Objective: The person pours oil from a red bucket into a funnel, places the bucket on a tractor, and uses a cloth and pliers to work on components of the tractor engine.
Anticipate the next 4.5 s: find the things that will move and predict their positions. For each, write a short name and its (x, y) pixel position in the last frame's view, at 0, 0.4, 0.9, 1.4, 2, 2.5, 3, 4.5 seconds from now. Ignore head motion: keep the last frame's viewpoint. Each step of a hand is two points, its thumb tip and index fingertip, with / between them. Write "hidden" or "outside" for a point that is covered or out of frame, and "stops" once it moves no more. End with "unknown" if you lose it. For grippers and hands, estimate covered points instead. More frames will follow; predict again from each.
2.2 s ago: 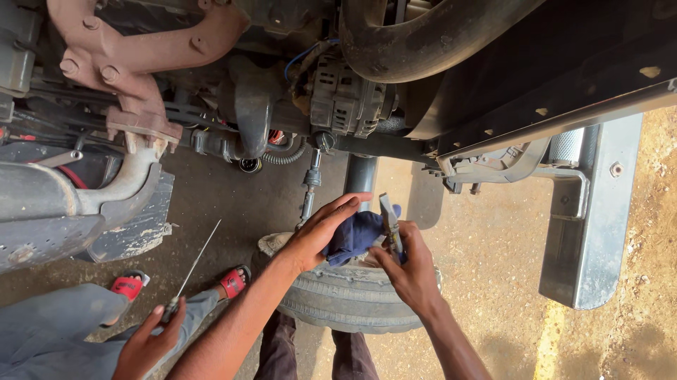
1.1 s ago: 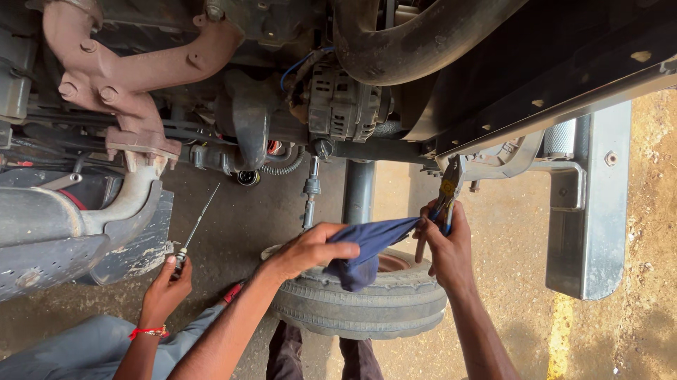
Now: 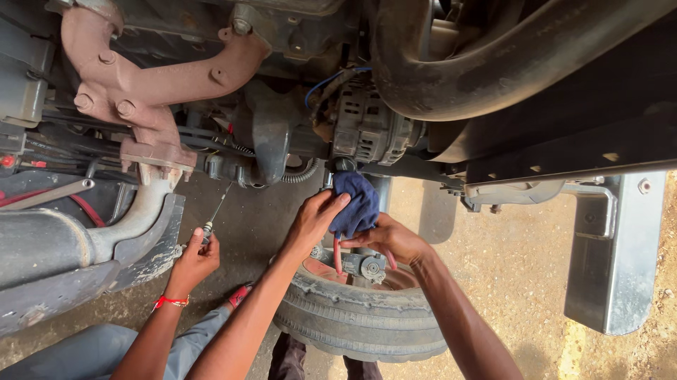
blue cloth: (354, 204) (358, 195) (358, 207) (337, 211) (380, 192) (366, 196) (347, 187) (335, 208)
pliers with red and blue handles: (360, 243) (361, 232) (338, 239) (326, 252) (398, 228) (372, 233) (340, 229) (285, 217)
left hand: (346, 197)/(346, 207) (345, 185)/(347, 197) (358, 202)/(351, 207) (339, 209)/(339, 221) (366, 179)/(378, 184) (356, 190)/(363, 195) (342, 178)/(336, 194) (350, 196)/(348, 200)
right hand: (364, 238)/(344, 226) (366, 229)/(339, 217) (341, 249)/(312, 236) (336, 271)/(304, 244) (400, 239)/(401, 236) (389, 252)/(365, 239) (344, 236)/(312, 218) (305, 234)/(275, 215)

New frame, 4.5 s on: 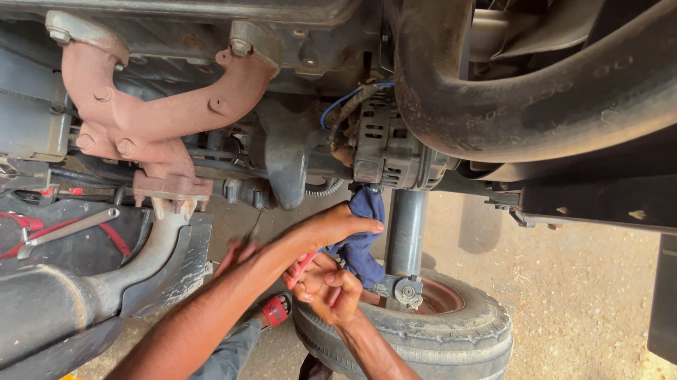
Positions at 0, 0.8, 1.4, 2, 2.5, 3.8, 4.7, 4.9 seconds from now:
blue cloth: (363, 241) (384, 275) outside outside outside (378, 250) (365, 256) (367, 256)
pliers with red and blue handles: (310, 261) (394, 309) outside outside outside (432, 287) (424, 298) (425, 292)
left hand: (379, 228)/(377, 230) (395, 274)/(397, 268) outside outside outside (385, 263)/(395, 252) (388, 283)/(415, 282) (394, 282)/(421, 284)
right hand: (333, 279)/(299, 258) (387, 328)/(379, 301) outside outside outside (396, 294)/(410, 279) (419, 314)/(433, 315) (417, 315)/(429, 315)

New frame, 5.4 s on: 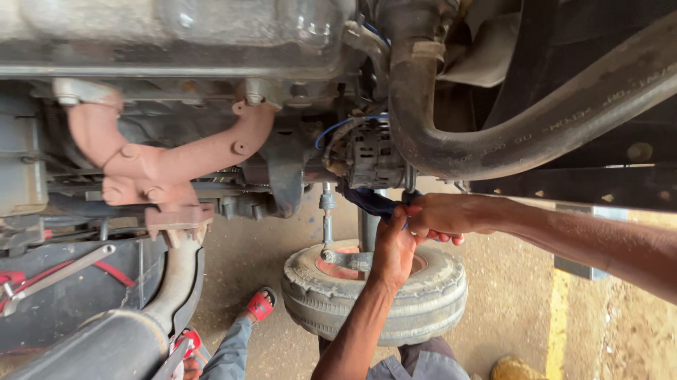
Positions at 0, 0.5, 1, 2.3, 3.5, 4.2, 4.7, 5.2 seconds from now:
blue cloth: (374, 203) (388, 220) (429, 312) outside (278, 373) (322, 362) (330, 281) (315, 169)
pliers with red and blue handles: (421, 220) (436, 275) outside outside outside hidden hidden hidden
left hand: (398, 213)/(416, 212) (387, 222)/(409, 214) (418, 314)/(424, 289) outside/(422, 356) (43, 325)/outside (283, 351)/(297, 336) (323, 266)/(315, 253) (337, 179)/(333, 175)
right hand: (415, 232)/(424, 237) (424, 261)/(423, 256) (548, 360)/(507, 331) outside (280, 354)/(270, 348) (353, 363)/(335, 340) (386, 358)/(372, 346) (377, 267)/(368, 265)

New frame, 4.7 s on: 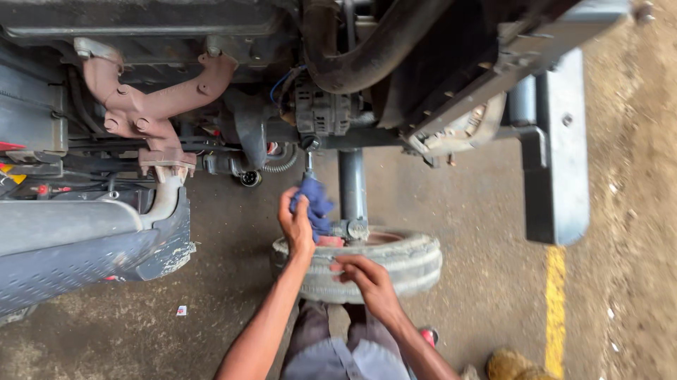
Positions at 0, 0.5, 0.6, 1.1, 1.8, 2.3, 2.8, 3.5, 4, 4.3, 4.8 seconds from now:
blue cloth: (312, 208) (309, 130) (308, 144) (302, 136) (279, 156) (306, 159) (300, 189) (289, 189) (288, 279) (210, 322) outside
left hand: (307, 192)/(302, 186) (326, 141)/(322, 135) (314, 147)/(308, 142) (312, 158)/(305, 137) (293, 231)/(296, 222) (289, 226)/(289, 220) (269, 149)/(267, 147) (267, 146)/(270, 151) (287, 279)/(279, 265) (183, 308)/(200, 292) (29, 379)/(56, 338)
right hand: (351, 265)/(341, 258) (356, 219)/(348, 219) (355, 219)/(348, 218) (354, 208)/(349, 202) (287, 163)/(285, 155) (305, 168)/(308, 165) (296, 171)/(298, 171) (295, 171)/(291, 174) (293, 271)/(281, 262) (216, 355)/(211, 331) outside

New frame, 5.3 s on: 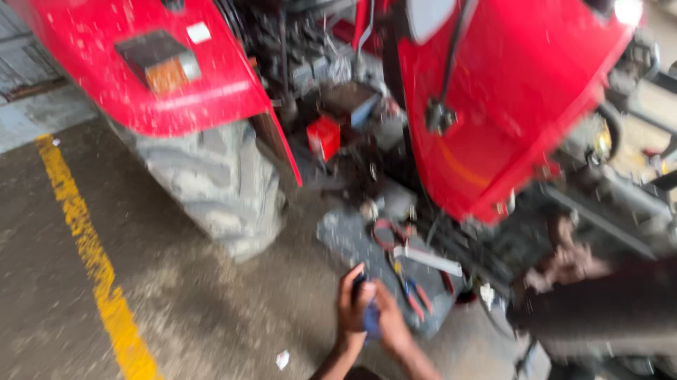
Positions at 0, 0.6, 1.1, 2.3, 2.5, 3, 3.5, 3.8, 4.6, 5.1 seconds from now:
blue cloth: (367, 308) (387, 174) (361, 186) (413, 242) (408, 271) (486, 339) (629, 343) (617, 322) (605, 314) (609, 315)
white rag: hidden (440, 54) (475, 77) (439, 288) (437, 329) outside outside outside hidden hidden
left hand: (366, 287)/(365, 274) (380, 167)/(391, 157) (363, 175)/(366, 184) (443, 263)/(460, 280) (438, 297)/(451, 313) (519, 368)/(535, 377) (633, 319)/(647, 318) (612, 302)/(623, 299) (602, 299)/(609, 288) (605, 299)/(613, 289)
right hand: (377, 292)/(371, 284) (406, 108)/(410, 104) (469, 91)/(464, 92) outside outside outside outside outside (566, 302)/(565, 297) (559, 301)/(560, 298)

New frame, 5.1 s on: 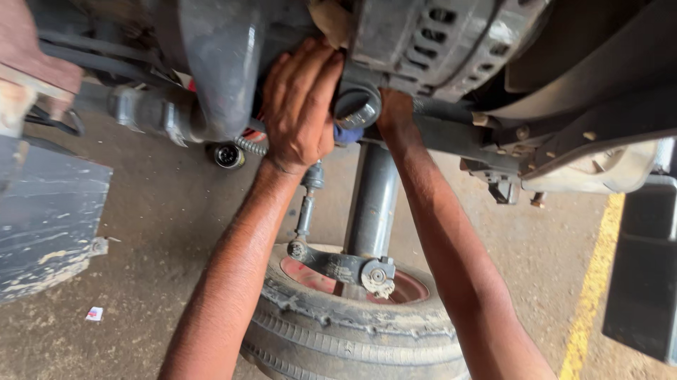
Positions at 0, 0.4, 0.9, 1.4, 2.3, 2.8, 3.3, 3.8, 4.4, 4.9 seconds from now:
blue cloth: (348, 134) (344, 138) (349, 138) (348, 136) (343, 138) (347, 139) (348, 126) (350, 134) (346, 144) (345, 148)
white rag: hidden hidden hidden hidden (406, 189) hidden hidden hidden (357, 201) (363, 194)
left hand: (324, 98)/(333, 55) (322, 100)/(328, 59) (327, 101)/(333, 58) (325, 98)/(330, 55) (325, 100)/(326, 60) (331, 108)/(331, 64) (329, 95)/(331, 59) (332, 102)/(333, 61) (327, 105)/(330, 68) (327, 109)/(330, 73)
right hand: (371, 83)/(374, 73) (370, 81)/(374, 68) (369, 82)/(373, 65) (370, 75)/(372, 58) (416, 185)/(406, 177) (408, 97)/(406, 85) (422, 59)/(420, 51) (417, 66)/(413, 58) (378, 186)/(370, 186) (379, 176)/(373, 178)

